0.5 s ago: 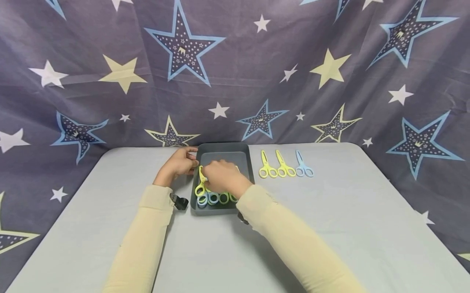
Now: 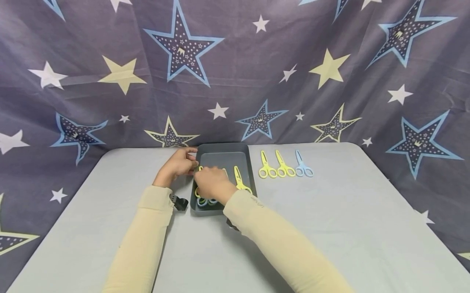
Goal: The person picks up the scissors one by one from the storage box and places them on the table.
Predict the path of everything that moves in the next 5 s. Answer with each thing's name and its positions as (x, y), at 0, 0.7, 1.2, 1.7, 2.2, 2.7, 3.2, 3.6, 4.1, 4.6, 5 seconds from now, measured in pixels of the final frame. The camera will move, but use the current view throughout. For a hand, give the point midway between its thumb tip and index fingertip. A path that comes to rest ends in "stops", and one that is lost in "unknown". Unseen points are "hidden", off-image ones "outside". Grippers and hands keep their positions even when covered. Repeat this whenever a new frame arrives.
yellow scissors: (201, 181) (204, 181) (205, 182) (206, 182) (205, 182) (206, 182) (207, 179) (211, 175) (219, 167) (239, 159) (261, 156)
right hand: (194, 185) (197, 186) (198, 186) (198, 188) (197, 189) (198, 190) (199, 188) (203, 185) (212, 177) (233, 167) (253, 163)

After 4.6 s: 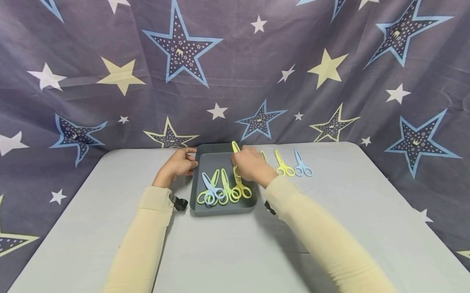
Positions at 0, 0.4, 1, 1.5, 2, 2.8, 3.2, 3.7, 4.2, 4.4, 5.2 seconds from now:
yellow scissors: (238, 160) (260, 156) (288, 152) (304, 150) (313, 153) (317, 163) stops
right hand: (232, 168) (252, 163) (278, 157) (292, 157) (302, 161) (308, 168) (307, 168) (308, 166) (291, 159) (280, 157) (241, 168)

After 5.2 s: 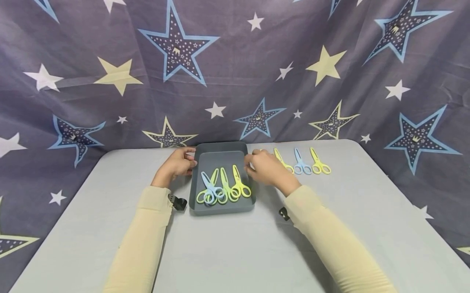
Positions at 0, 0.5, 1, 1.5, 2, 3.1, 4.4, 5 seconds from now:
blue scissors: (210, 190) (210, 190) (210, 190) (209, 188) (209, 188) (212, 187) (219, 176) (221, 174)
right hand: (240, 167) (219, 178) (205, 184) (198, 192) (203, 194) (207, 197) (211, 186) (215, 183)

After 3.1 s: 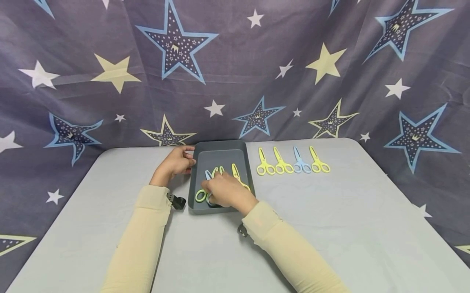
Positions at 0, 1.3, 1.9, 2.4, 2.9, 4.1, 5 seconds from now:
blue scissors: (211, 186) (218, 175) (220, 173) (231, 166) (255, 168) (270, 189) (271, 193)
right hand: (206, 196) (210, 185) (214, 182) (224, 175) (247, 176) (261, 195) (262, 198)

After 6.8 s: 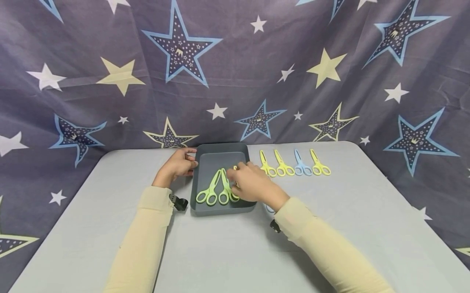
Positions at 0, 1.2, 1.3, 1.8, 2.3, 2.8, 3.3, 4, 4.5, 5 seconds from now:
yellow scissors: (239, 184) (233, 185) (232, 185) (228, 186) (228, 186) (229, 187) (229, 186) (229, 182) (227, 177) (226, 173)
right hand: (227, 183) (226, 190) (225, 190) (220, 190) (220, 192) (220, 192) (219, 191) (218, 189) (218, 186) (219, 183)

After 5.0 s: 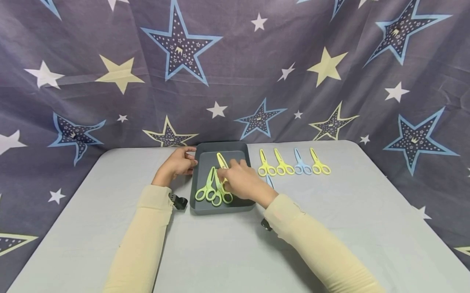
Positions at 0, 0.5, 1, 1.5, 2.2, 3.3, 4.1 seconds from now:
yellow scissors: (226, 172) (237, 169) (252, 169) (268, 171) (285, 178) (294, 193) (295, 194)
right hand: (219, 183) (228, 179) (243, 178) (257, 180) (274, 186) (284, 198) (284, 198)

